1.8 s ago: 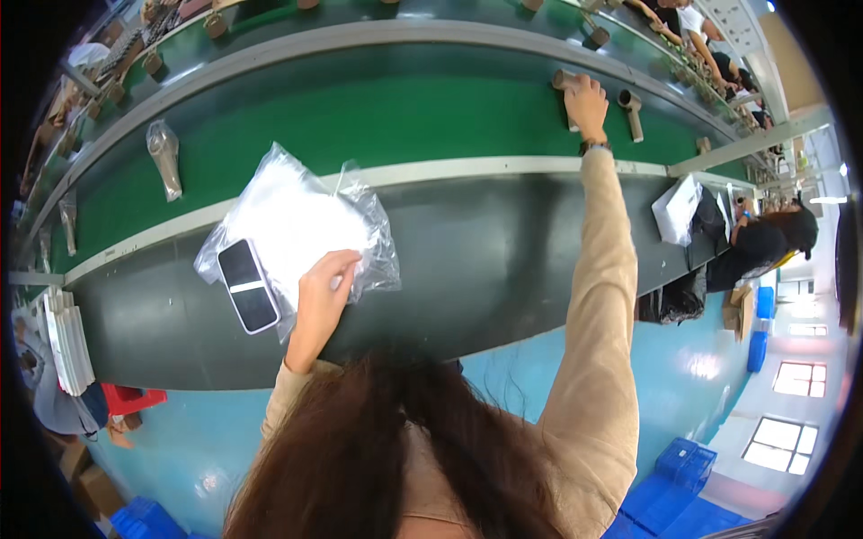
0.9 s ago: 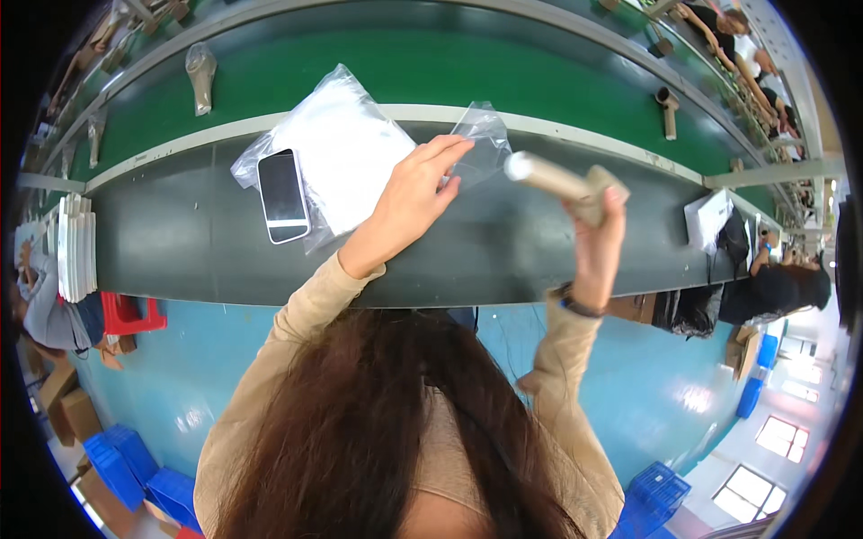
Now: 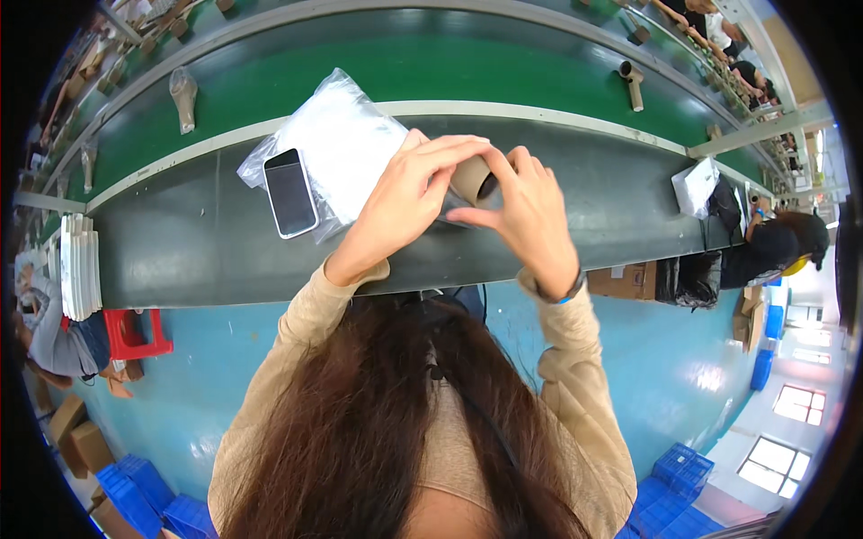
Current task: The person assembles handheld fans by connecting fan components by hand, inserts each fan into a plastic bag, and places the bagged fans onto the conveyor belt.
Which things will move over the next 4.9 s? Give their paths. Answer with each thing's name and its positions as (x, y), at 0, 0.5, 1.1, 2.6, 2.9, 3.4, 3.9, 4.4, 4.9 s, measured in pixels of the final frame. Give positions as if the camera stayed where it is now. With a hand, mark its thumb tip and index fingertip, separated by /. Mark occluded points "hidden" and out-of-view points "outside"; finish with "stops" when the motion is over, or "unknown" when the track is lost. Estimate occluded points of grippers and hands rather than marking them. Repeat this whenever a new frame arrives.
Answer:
beige handheld fan: (472, 181) (457, 179) (446, 168) (456, 69) (461, 40) (310, 46) stops
beige handheld fan: (632, 85) (632, 85) (632, 85) (632, 85) (632, 85) (567, 48) (570, 60) (514, 74) (442, 134)
clear plastic bag: (458, 195) (472, 196) (454, 174) (458, 75) (460, 44) (310, 47) stops
left hand: (449, 169)/(483, 145) (436, 133)/(449, 110) (416, 148)/(415, 142) (386, 147)/(383, 129) (386, 186)/(380, 175) (367, 178)/(369, 173) (371, 185)/(367, 170) (379, 174)/(376, 160) (383, 165)/(377, 146)
right hand: (463, 205)/(486, 154) (475, 177)/(476, 169) (465, 178)/(467, 170) (506, 35)/(508, 35) (482, 10)/(489, 11) (559, 53)/(581, 41) (561, 43)/(586, 43) (544, 59)/(537, 59) (478, 151)/(504, 122)

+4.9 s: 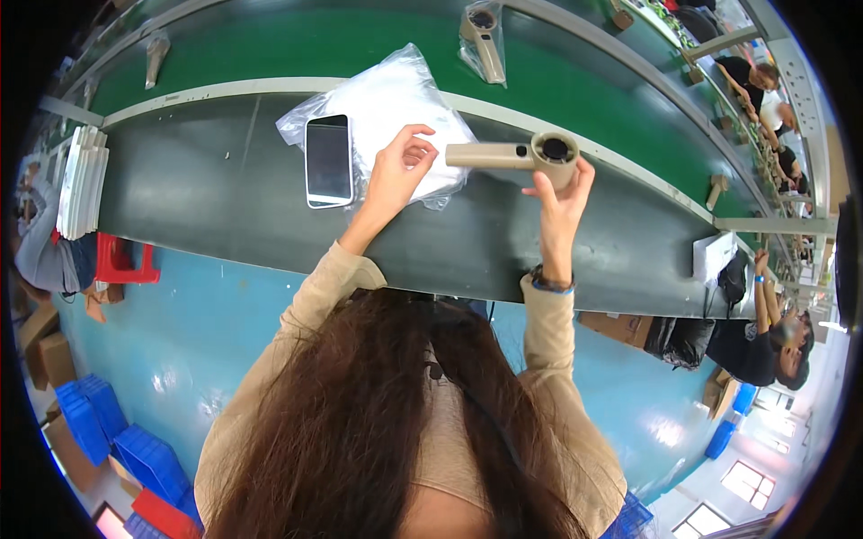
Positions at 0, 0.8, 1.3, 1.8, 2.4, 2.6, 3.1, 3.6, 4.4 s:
beige handheld fan: (523, 155) (472, 191) (422, 148) (403, 124) (480, 84) (535, 60) (530, 46) stops
beige handheld fan: (716, 190) (716, 190) (716, 190) (716, 190) (716, 190) (716, 190) (716, 190) (694, 154) (570, 168)
clear plastic bag: (434, 168) (446, 173) (420, 151) (403, 132) (479, 97) (528, 68) (525, 50) stops
left hand: (433, 155)/(431, 134) (444, 168)/(442, 139) (414, 121)/(415, 95) (367, 88)/(365, 73) (398, 77)/(390, 52) (423, 163)/(424, 151) (421, 179)/(420, 172) (398, 175)/(399, 161) (411, 167)/(421, 155)
right hand: (534, 171)/(565, 149) (441, 196)/(500, 190) (412, 171)/(426, 121) (412, 117)/(428, 109) (526, 54)/(521, 57) (579, 35)/(579, 38) (584, 45)/(583, 43) (681, 143)/(698, 155) (600, 185)/(610, 164)

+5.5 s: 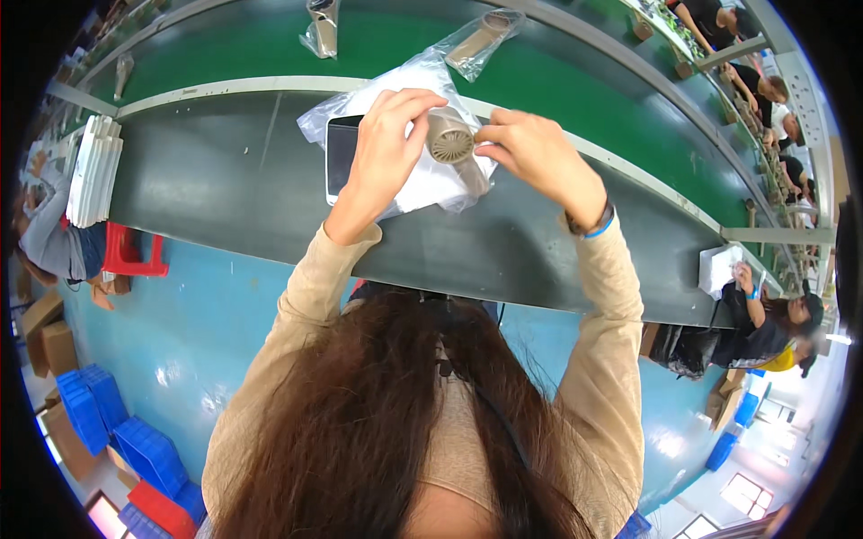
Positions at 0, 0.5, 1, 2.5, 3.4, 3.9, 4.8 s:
beige handheld fan: (456, 148) (488, 186) (563, 127) (414, 15) stops
clear plastic bag: (458, 156) (481, 181) (558, 124) (411, 17) stops
left hand: (426, 116)/(442, 103) (501, 141)/(521, 130) (468, 110)/(473, 93) (448, 187)/(444, 179) (442, 188)/(441, 179) (434, 179)/(441, 162) (429, 190)/(430, 164)
right hand: (479, 158)/(482, 126) (536, 126)/(529, 115) (567, 112)/(576, 87) (566, 151)/(552, 149) (553, 153)/(546, 152) (550, 156)/(546, 154) (580, 168)/(579, 161)

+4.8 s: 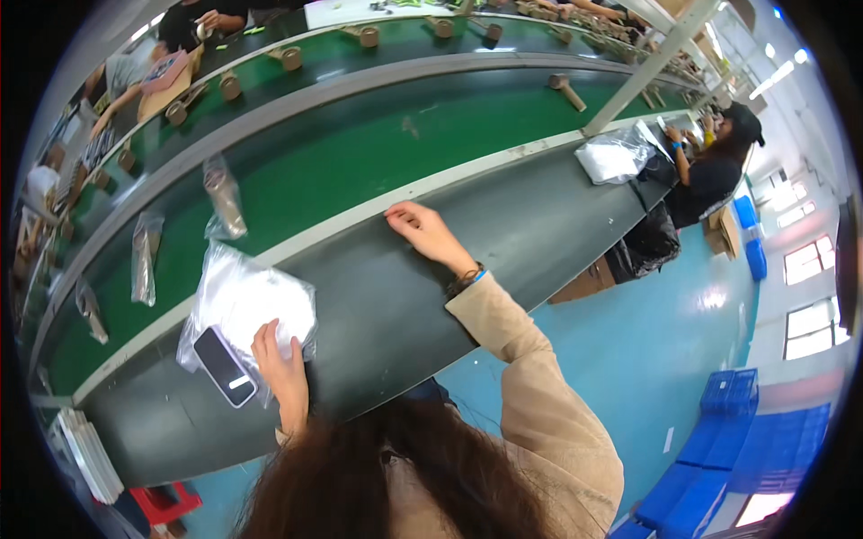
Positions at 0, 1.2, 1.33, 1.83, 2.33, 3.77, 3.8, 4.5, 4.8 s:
beige handheld fan: (566, 90) (566, 90) (566, 90) (566, 90) (566, 90) (566, 90) (566, 90) (566, 90) (499, 92)

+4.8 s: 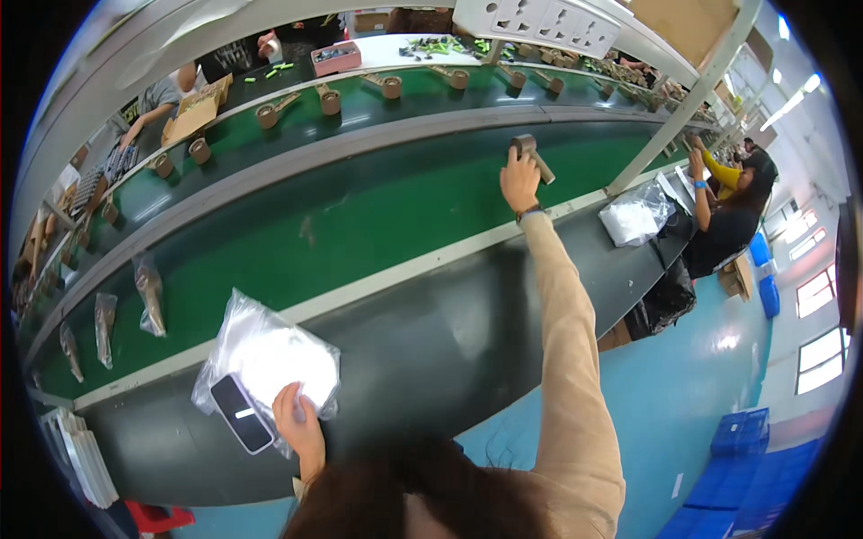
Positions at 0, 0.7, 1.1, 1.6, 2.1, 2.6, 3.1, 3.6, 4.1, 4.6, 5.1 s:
beige handheld fan: (530, 155) (506, 127) (439, 213) (264, 481) (211, 505) (203, 478) (204, 431) (331, 226) (282, 252) stops
clear plastic bag: hidden hidden hidden (282, 432) (250, 448) (240, 443) (223, 416) (333, 230) (282, 251) stops
left hand: (300, 402)/(295, 388) (305, 411)/(298, 397) (301, 393)/(295, 378) (302, 392)/(298, 374) (285, 397)/(281, 372) (239, 377)/(238, 348) (237, 345)/(220, 316) (339, 390)/(322, 372) (328, 391)/(322, 384) (321, 380)/(312, 370) (314, 380)/(310, 374)
right hand: (503, 164)/(508, 151) (509, 134)/(506, 119) (482, 193)/(484, 177) (358, 388)/(372, 352) (316, 409)/(307, 364) (296, 375)/(284, 343) (287, 272)/(289, 271) (348, 155)/(357, 155) (370, 282)/(365, 275) (351, 309)/(354, 305) (351, 301)/(351, 301)

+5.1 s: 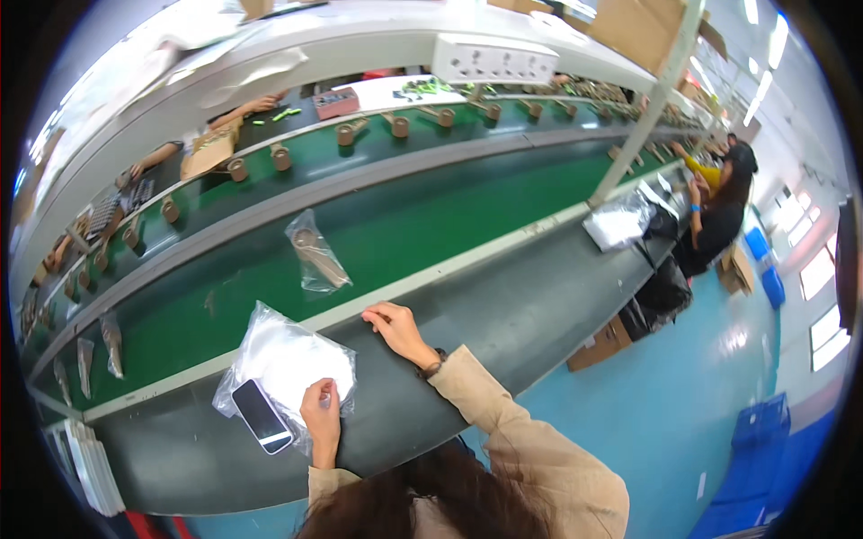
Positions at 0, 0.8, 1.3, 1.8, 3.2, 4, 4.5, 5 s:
right hand: (368, 313)/(367, 313) (376, 309)/(388, 316) (375, 316)/(388, 324) (364, 340)/(370, 343) stops

